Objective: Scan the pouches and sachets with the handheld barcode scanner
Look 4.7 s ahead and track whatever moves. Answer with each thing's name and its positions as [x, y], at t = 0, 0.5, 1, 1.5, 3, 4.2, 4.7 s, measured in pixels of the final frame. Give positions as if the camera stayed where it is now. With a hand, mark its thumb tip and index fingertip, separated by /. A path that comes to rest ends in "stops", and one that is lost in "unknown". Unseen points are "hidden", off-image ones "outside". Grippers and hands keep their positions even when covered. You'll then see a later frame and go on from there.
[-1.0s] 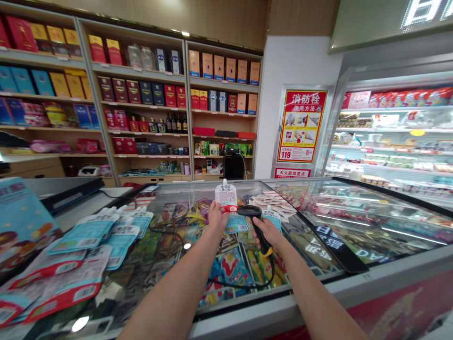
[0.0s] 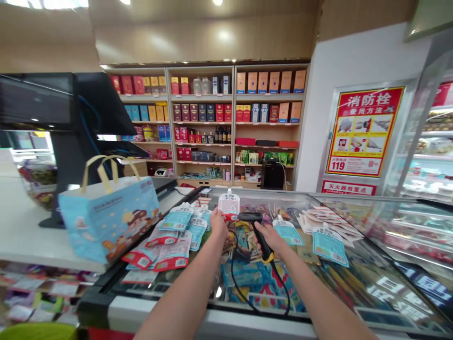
black and yellow barcode scanner: [258, 232] [204, 231] [204, 232] [269, 223] [305, 234] [247, 227] [199, 230]
red and white spout pouch: [229, 206] [205, 211] [179, 216] [166, 229] stops
blue spout pouch: [287, 232] [287, 232] [287, 232] [287, 232] [272, 202] [223, 204] [175, 211]
right hand: [253, 222]/[255, 232] [198, 222]/[201, 230] [197, 222]/[201, 230] [265, 214]/[266, 225] [298, 224]/[299, 231] [244, 218]/[246, 229] [192, 222]/[197, 229]

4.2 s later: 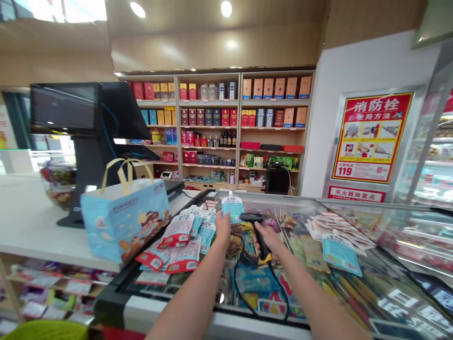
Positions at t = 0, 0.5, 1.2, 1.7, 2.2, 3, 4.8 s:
black and yellow barcode scanner: [257, 231] [210, 232] [259, 224] [347, 237] [351, 237] [339, 247] [219, 228]
blue spout pouch: [232, 208] [186, 213] [184, 216] [184, 216] [184, 216] [184, 216] hidden
blue spout pouch: [340, 254] [340, 254] [340, 254] [340, 254] [335, 240] [298, 212] [188, 209]
left hand: [228, 213]/[228, 210] [180, 215]/[180, 208] [221, 217]/[221, 211] [326, 246]/[315, 242] [329, 248]/[317, 239] [288, 218]/[286, 211] [186, 213]/[186, 206]
right hand: [254, 222]/[256, 234] [203, 224]/[207, 231] [255, 217]/[256, 227] [344, 228]/[341, 235] [352, 228]/[346, 235] [333, 234]/[335, 245] [212, 219]/[216, 226]

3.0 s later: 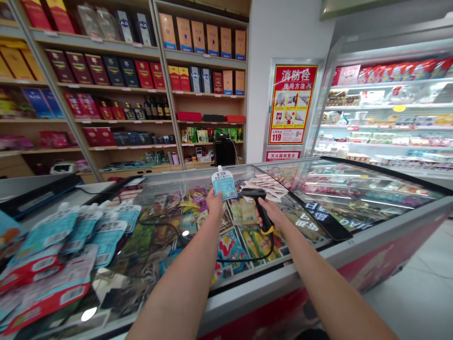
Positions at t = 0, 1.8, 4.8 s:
black and yellow barcode scanner: [260, 207] [113, 235] [256, 185]
blue spout pouch: [224, 184] [12, 231] [71, 221]
pile of white sachets: [266, 186] [266, 186] [249, 205]
left hand: [222, 191]/[220, 186] [55, 228]/[57, 217] [243, 183]/[240, 188]
right hand: [256, 197]/[257, 206] [94, 227]/[110, 233] [257, 173]/[247, 182]

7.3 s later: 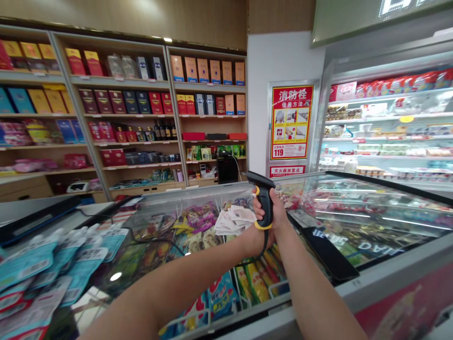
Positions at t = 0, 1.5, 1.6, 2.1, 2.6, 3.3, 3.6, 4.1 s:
black and yellow barcode scanner: [263, 197] [253, 207] [251, 209] [239, 239] [246, 246] [245, 245] [243, 245] [175, 252]
white sachet: hidden [230, 201] [224, 203] [214, 207] [223, 211] [223, 213] [219, 212] [145, 227]
left hand: [275, 239]/[277, 236] [228, 205]/[225, 204] [223, 207]/[219, 206] [209, 215]/[209, 213] [218, 218]/[219, 215] [217, 217]/[218, 216] [213, 218]/[214, 216] [135, 234]/[138, 231]
right hand: [269, 186]/[254, 191] [255, 195]/[245, 203] [253, 197]/[244, 205] [235, 227]/[234, 236] [243, 233]/[243, 241] [240, 233]/[241, 242] [238, 233]/[235, 240] [171, 237]/[171, 257]

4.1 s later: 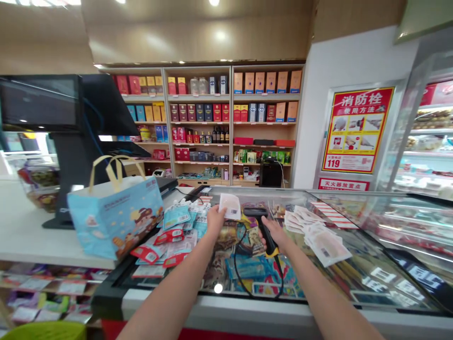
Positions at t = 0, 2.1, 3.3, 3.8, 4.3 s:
black and yellow barcode scanner: [263, 228] [338, 231] [326, 235] [267, 225] [238, 227]
white sachet: [229, 206] [213, 231] stops
white sachet: hidden [316, 221] [288, 203] [232, 206] [205, 211]
left hand: [226, 209]/[227, 208] [309, 227]/[307, 226] [280, 207]/[279, 207] [226, 209]/[223, 205] [200, 216]/[199, 204]
right hand: [259, 216]/[259, 231] [342, 220]/[329, 226] [323, 223]/[316, 230] [265, 213]/[264, 227] [233, 214]/[233, 224]

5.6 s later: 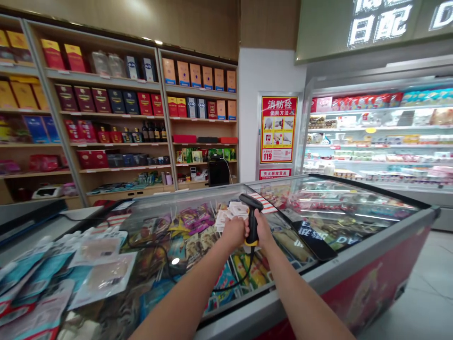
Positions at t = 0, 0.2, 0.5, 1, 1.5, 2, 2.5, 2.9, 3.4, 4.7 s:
black and yellow barcode scanner: [241, 219] [252, 214] [248, 207] [238, 213] [239, 220] [240, 220] [225, 225] [171, 243] [157, 250] [251, 211]
white sachet: hidden hidden [235, 212] [214, 199] [211, 202] [212, 202] [190, 209] [120, 231] [88, 259] [104, 249]
left hand: [243, 235]/[245, 233] [245, 232]/[244, 228] [232, 216]/[228, 215] [211, 207]/[211, 206] [210, 209]/[210, 205] [210, 210]/[210, 206] [189, 215]/[189, 212] [117, 236]/[120, 232] [77, 263]/[88, 256] [243, 231]/[238, 230]

